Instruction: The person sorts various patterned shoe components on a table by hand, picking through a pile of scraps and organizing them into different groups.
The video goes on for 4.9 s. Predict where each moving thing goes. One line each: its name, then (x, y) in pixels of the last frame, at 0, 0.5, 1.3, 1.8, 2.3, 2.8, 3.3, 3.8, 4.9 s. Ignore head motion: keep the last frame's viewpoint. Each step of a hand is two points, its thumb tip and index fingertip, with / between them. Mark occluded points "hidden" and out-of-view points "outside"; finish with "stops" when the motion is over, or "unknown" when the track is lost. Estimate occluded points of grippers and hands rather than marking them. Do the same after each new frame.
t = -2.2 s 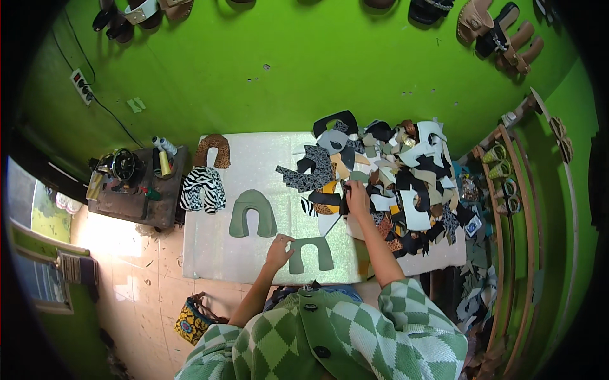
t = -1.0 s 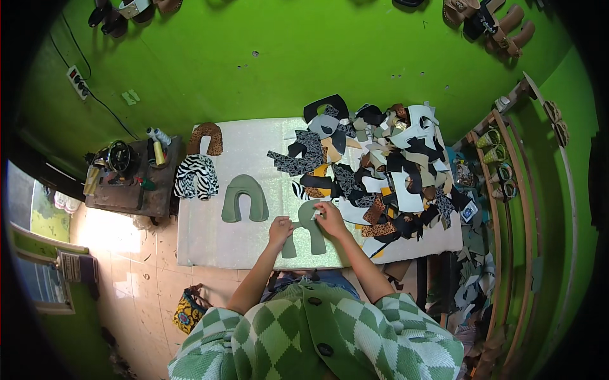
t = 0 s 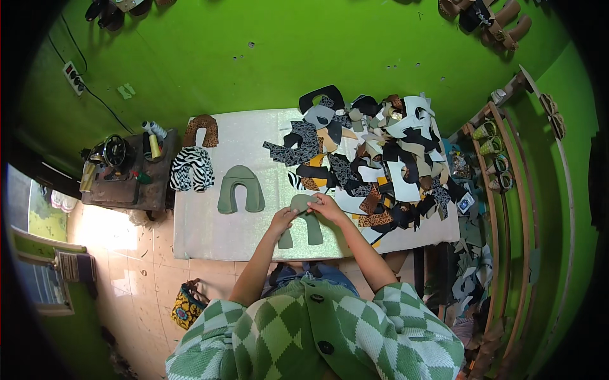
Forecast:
green U-shaped shoe piece: (313, 227) (313, 227) (313, 227) (313, 227) (313, 227) (313, 227) (313, 227) (313, 227) (303, 218)
left hand: (297, 211)/(297, 212) (287, 212)/(284, 210) (284, 213)/(279, 211) (284, 214)/(279, 213) (287, 221)/(287, 213) (283, 227)/(281, 217) (284, 218)/(276, 214) (292, 215)/(281, 206) (279, 215)/(276, 214)
right hand: (306, 204)/(307, 202) (307, 212)/(311, 210) (308, 211)/(313, 211) (310, 212)/(313, 211) (306, 219)/(302, 211) (315, 225)/(312, 216) (310, 215)/(316, 211) (299, 215)/(306, 204) (307, 211)/(308, 211)

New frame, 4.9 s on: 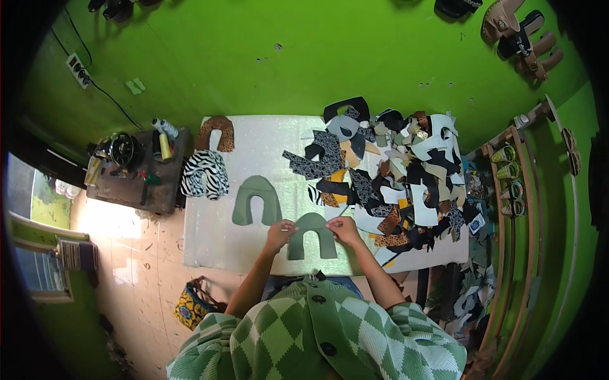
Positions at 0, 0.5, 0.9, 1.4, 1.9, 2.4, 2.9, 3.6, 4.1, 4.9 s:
green U-shaped shoe piece: (324, 237) (266, 208) stops
green half-round toe cap: (310, 220) (261, 189) (263, 183) (260, 183) stops
green U-shaped shoe piece: hidden hidden hidden hidden hidden hidden hidden (382, 133) (359, 159) (336, 186)
green half-round toe cap: hidden hidden hidden hidden hidden hidden hidden hidden (357, 153) (342, 181)
left hand: (297, 227)/(293, 225) (250, 197)/(248, 194) (252, 190)/(247, 186) (247, 205)/(239, 201) (253, 207)/(252, 188) (256, 209)/(255, 190) (252, 205)/(251, 189) (313, 183)/(312, 170) (323, 179)/(321, 172) (327, 193)/(331, 189)
right hand: (325, 225)/(326, 225) (278, 198)/(279, 198) (280, 190)/(283, 189) (278, 189)/(282, 190) (271, 199)/(268, 186) (264, 210)/(263, 191) (279, 196)/(275, 187) (376, 153)/(376, 142) (356, 177)/(352, 171) (349, 204)/(346, 193)

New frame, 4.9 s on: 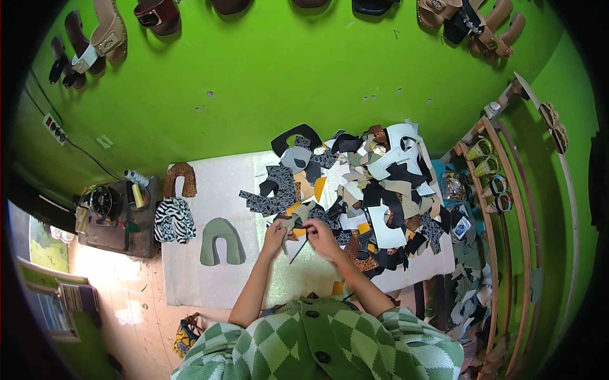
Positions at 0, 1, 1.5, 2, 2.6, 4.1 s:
green U-shaped shoe piece: (293, 219) (257, 284) (232, 285) (246, 290) (257, 289) (239, 298)
green half-round toe cap: (302, 213) (289, 247) (289, 244) (288, 241) (288, 241) (276, 246)
left hand: (286, 228)/(290, 223) (273, 260)/(274, 252) (271, 244)/(271, 237) (261, 266)/(259, 264) (260, 273)/(256, 270) (266, 247)/(264, 234)
right hand: (309, 236)/(303, 225) (295, 252)/(291, 249) (282, 250)/(281, 237) (292, 267)/(290, 266) (291, 266)/(294, 261) (284, 243)/(287, 240)

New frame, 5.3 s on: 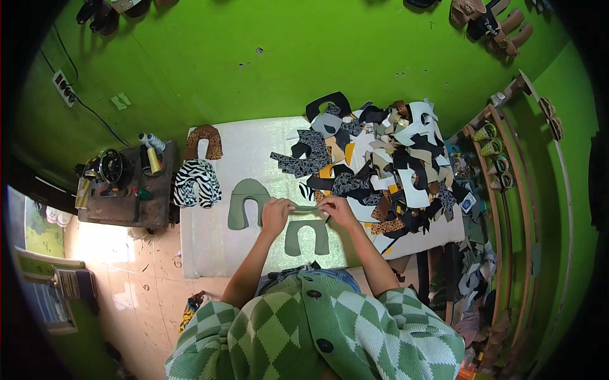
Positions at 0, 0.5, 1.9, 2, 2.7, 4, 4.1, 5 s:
green U-shaped shoe piece: (320, 231) (320, 231) (320, 231) (320, 231) (323, 234) (261, 207) (260, 206) (262, 213)
green half-round toe cap: (304, 208) (307, 215) (306, 216) (305, 217) (307, 216) (253, 192) (253, 190) (249, 186)
left hand: (293, 208)/(293, 206) (295, 218)/(292, 209) (298, 239)/(298, 224) (298, 239)/(297, 223) (297, 225)/(291, 218) (240, 197)/(236, 196) (240, 196)/(236, 194) (245, 208)/(244, 198)
right hand: (321, 209)/(318, 206) (318, 221)/(323, 215) (314, 234)/(312, 222) (315, 234)/(313, 223) (323, 219)/(330, 217) (267, 197)/(267, 199) (266, 194)/(267, 196) (260, 209)/(254, 192)

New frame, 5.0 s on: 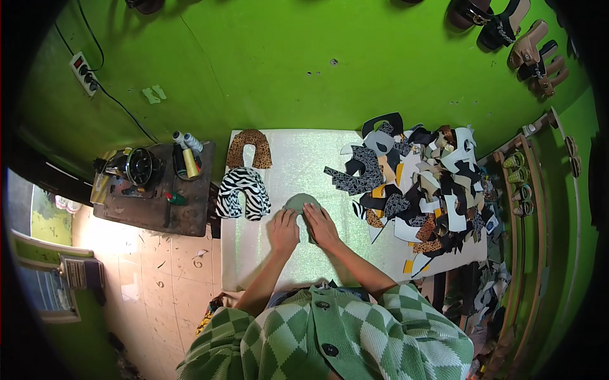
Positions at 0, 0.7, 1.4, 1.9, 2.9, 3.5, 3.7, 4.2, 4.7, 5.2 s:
green U-shaped shoe piece: hidden hidden hidden hidden hidden (465, 166) (468, 173) (426, 199) (368, 250) (368, 257)
left hand: (295, 223)/(295, 213) (301, 229)/(296, 210) (304, 234)/(296, 212) (301, 228)/(294, 208) (410, 193)/(413, 187) (447, 164)/(446, 150) (450, 168)/(449, 157) (424, 199)/(424, 195) (357, 245)/(360, 244) (351, 249)/(352, 248)
right hand: (310, 224)/(305, 207) (307, 229)/(306, 209) (309, 231)/(306, 212) (320, 220)/(312, 206) (440, 181)/(444, 170) (471, 173)/(477, 164) (472, 170)/(475, 158) (420, 207)/(424, 190) (374, 257)/(366, 251) (369, 257)/(364, 253)

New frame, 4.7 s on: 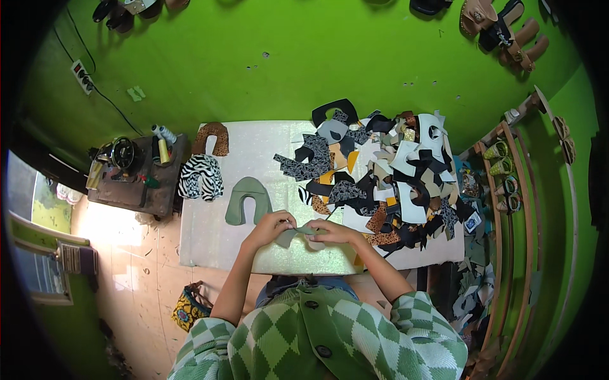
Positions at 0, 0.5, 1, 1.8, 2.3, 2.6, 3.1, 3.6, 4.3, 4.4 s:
green U-shaped shoe piece: (303, 233) (307, 241) (315, 250) (313, 243) stops
bunch of mixed scraps: hidden hidden hidden hidden (388, 137) (387, 135) (389, 119) (330, 167) stops
left hand: (290, 226)/(293, 225) (286, 231)/(289, 230) (288, 238)/(290, 235) (291, 218)/(291, 206) (321, 177)/(323, 166) (331, 169)/(334, 159) (326, 158)/(328, 148) (302, 185)/(298, 176) (319, 182)/(317, 172) (321, 179)/(316, 171)
right hand: (310, 241)/(305, 235) (309, 242)/(306, 239) (316, 245)/(316, 243) (325, 197)/(323, 185) (373, 144)/(371, 137) (380, 140)/(379, 134) (388, 124)/(393, 122) (342, 172)/(342, 157) (346, 174)/(347, 165) (350, 171)/(350, 167)

